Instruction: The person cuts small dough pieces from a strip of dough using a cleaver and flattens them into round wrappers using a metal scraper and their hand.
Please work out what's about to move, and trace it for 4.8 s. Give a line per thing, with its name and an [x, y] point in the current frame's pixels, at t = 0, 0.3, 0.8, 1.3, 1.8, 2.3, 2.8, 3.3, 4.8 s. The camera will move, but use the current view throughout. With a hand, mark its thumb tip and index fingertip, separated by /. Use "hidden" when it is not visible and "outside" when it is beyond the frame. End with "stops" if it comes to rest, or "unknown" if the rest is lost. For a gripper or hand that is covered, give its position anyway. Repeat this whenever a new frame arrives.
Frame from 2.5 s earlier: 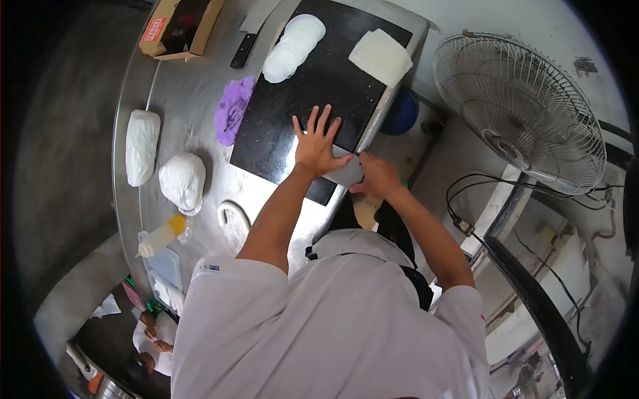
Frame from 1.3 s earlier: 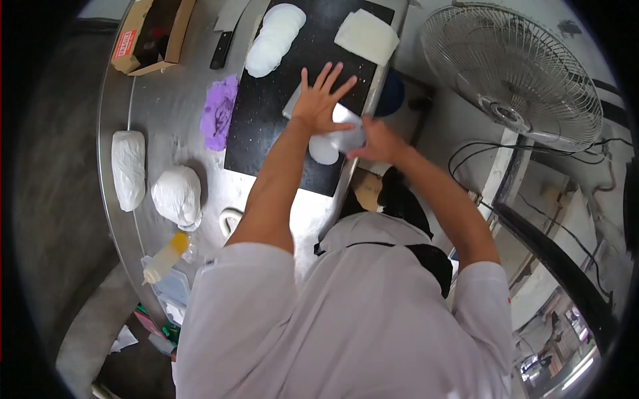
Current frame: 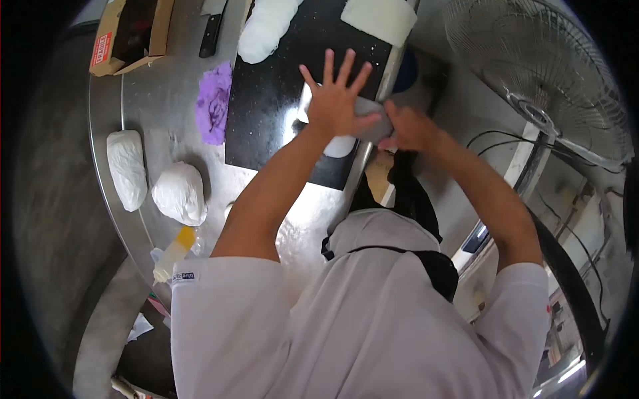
green-handled metal cleaver: [359, 118] [356, 133] [360, 124] [364, 109] [361, 98] [362, 97] [355, 117] [357, 61] [326, 109]
white dough wrapper: [338, 144] [338, 144] [338, 144] [338, 144] [338, 144] [338, 144] [338, 144] [338, 144] [246, 43]
left hand: [377, 117]/[370, 65] [371, 129]/[362, 80] [376, 121]/[364, 71] [379, 108]/[367, 58] [379, 93]/[370, 43] [379, 100]/[382, 48] [365, 120]/[380, 71] [338, 126]/[364, 98] [247, 52]/[239, 47]
right hand: [381, 148]/[389, 110] [375, 162]/[380, 122] [380, 148]/[382, 108] [388, 135]/[386, 97] [384, 123]/[387, 83] [375, 129]/[384, 92] [366, 149]/[380, 114] [371, 98]/[375, 69] [365, 117]/[363, 96]

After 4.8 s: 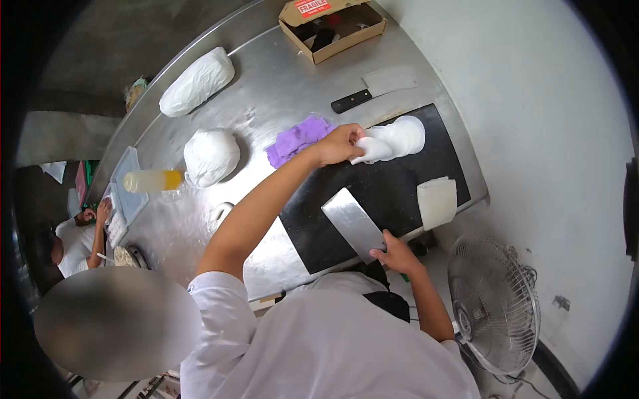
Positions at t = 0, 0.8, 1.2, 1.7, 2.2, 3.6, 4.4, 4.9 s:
green-handled metal cleaver: [355, 225] [355, 220] [358, 222] [337, 228] [236, 245] [397, 295] [459, 241] [436, 209]
curved strip of dough: [222, 208] [222, 208] [222, 208] [237, 202] [236, 224] [232, 218] stops
left hand: [364, 155]/[364, 144] [370, 147]/[364, 125] [343, 144]/[331, 133] [238, 237]/[231, 226] [224, 256]/[220, 250] [334, 251]/[336, 249] [371, 253]/[369, 211] [368, 262]/[367, 231]
right hand: [371, 252]/[380, 239] [374, 243]/[383, 228] [375, 246]/[384, 233] [348, 261]/[357, 245] [258, 265]/[259, 253] [374, 316]/[382, 313] [443, 263]/[435, 257] [433, 228]/[428, 237]

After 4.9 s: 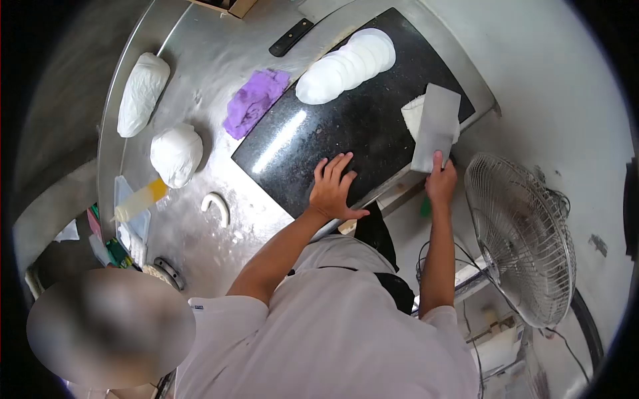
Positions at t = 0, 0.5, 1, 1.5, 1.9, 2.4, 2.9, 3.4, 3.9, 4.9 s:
green-handled metal cleaver: [436, 130] [415, 201] [330, 223] [344, 195] [346, 193] [347, 187] [352, 198] [360, 191] [354, 192] [360, 196]
left hand: [366, 211]/[354, 176] [356, 162]/[335, 135] [349, 216]/[341, 176] [360, 193]/[365, 147] [363, 197]/[379, 154] [365, 196]/[387, 158] [367, 204]/[385, 163] [377, 195]/[391, 150] [369, 195]/[383, 151] [376, 194]/[396, 157]
right hand: [437, 153]/[434, 165] [414, 224]/[407, 233] [336, 232]/[348, 225] [341, 221]/[364, 200] [343, 219]/[367, 198] [342, 216]/[367, 199] [351, 226]/[374, 204] [362, 219]/[383, 194] [359, 222]/[376, 192] [363, 223]/[383, 196]

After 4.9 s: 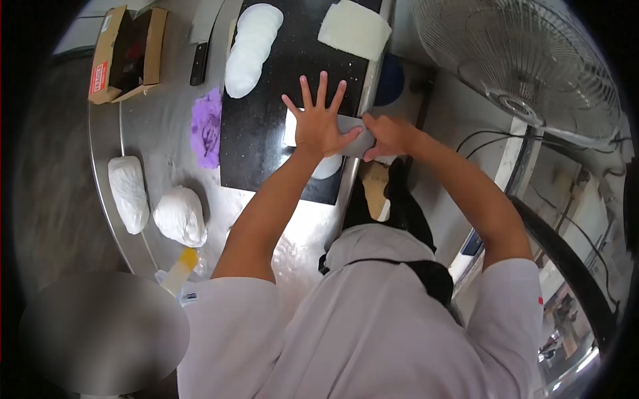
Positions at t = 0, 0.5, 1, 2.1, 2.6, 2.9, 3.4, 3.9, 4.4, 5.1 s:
green-handled metal cleaver: [344, 136] [344, 122] [333, 124] [335, 122] [361, 168] [333, 164] [319, 160] [307, 110] [299, 139] [262, 241]
white dough wrapper: [326, 165] [326, 165] [326, 165] [320, 164] [306, 171] [305, 173] [240, 142] [241, 84] stops
left hand: [357, 123]/[343, 77] [360, 116]/[346, 69] [344, 122]/[348, 77] [320, 155]/[338, 143] [297, 163]/[301, 157] [307, 173]/[308, 163] [242, 139]/[233, 132] [237, 93]/[216, 93] [251, 243]/[238, 249] [259, 251]/[254, 251]
right hand: [368, 159]/[368, 123] [364, 149]/[365, 111] [347, 159]/[360, 124] [355, 165]/[356, 137] [384, 202]/[388, 178] [344, 183]/[343, 161] [350, 181]/[348, 158] [344, 119]/[344, 99] [334, 140]/[326, 126] [285, 238]/[278, 232]

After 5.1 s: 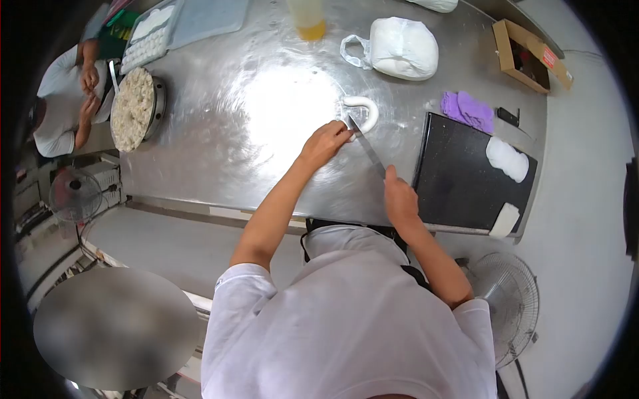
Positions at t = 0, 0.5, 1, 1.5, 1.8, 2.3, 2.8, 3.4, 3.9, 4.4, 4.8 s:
green-handled metal cleaver: [367, 149] [465, 203] [470, 266] [495, 225] [503, 232] [453, 267] [440, 225] [446, 220] [448, 219] [448, 222] [443, 224]
white dough wrapper: hidden [415, 176] [460, 223] stops
left hand: [346, 140]/[349, 135] [412, 175]/[416, 169] [444, 204]/[458, 202] [456, 237]/[473, 215] [461, 238]/[475, 215] [489, 228]/[504, 210] [452, 229]/[475, 204] [449, 228]/[476, 215] [449, 230]/[476, 222] [448, 231]/[476, 229] [440, 234]/[470, 231]
right hand: [385, 183]/[389, 173] [448, 232]/[457, 231] [451, 279]/[451, 276] [488, 235]/[480, 237] [496, 240]/[486, 241] [446, 275]/[433, 280] [431, 236]/[439, 234] [428, 235]/[446, 230] [428, 232]/[444, 231] [429, 230]/[444, 235] [424, 235]/[438, 236]

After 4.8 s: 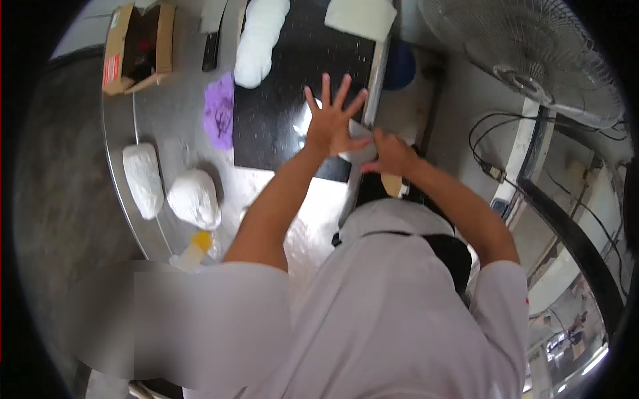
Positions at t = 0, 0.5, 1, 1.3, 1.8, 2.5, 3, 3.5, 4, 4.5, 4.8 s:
green-handled metal cleaver: [351, 140] [354, 129] [353, 112] [349, 119] [355, 109] [351, 113] [350, 114] [343, 82] [351, 184] [372, 151] [346, 115]
white dough wrapper: [335, 139] [335, 139] [335, 139] [335, 139] [335, 139] [335, 139] [335, 139] [335, 139] [330, 136] [257, 108] [245, 71]
left hand: [367, 141]/[366, 92] [370, 128]/[363, 79] [368, 105]/[349, 59] [366, 116]/[348, 67] [372, 103]/[354, 56] [364, 111]/[355, 62] [361, 122]/[374, 74] [333, 126]/[355, 101] [321, 126]/[324, 120] [258, 101]/[251, 98] [245, 75]/[236, 73]
right hand: [362, 169]/[374, 138] [372, 156]/[379, 121] [373, 139]/[375, 103] [370, 148]/[371, 111] [376, 135]/[374, 97] [370, 141]/[372, 107] [361, 148]/[372, 115] [361, 114]/[361, 91] [377, 209]/[380, 187] [397, 181]/[404, 160] [379, 134]/[378, 116]

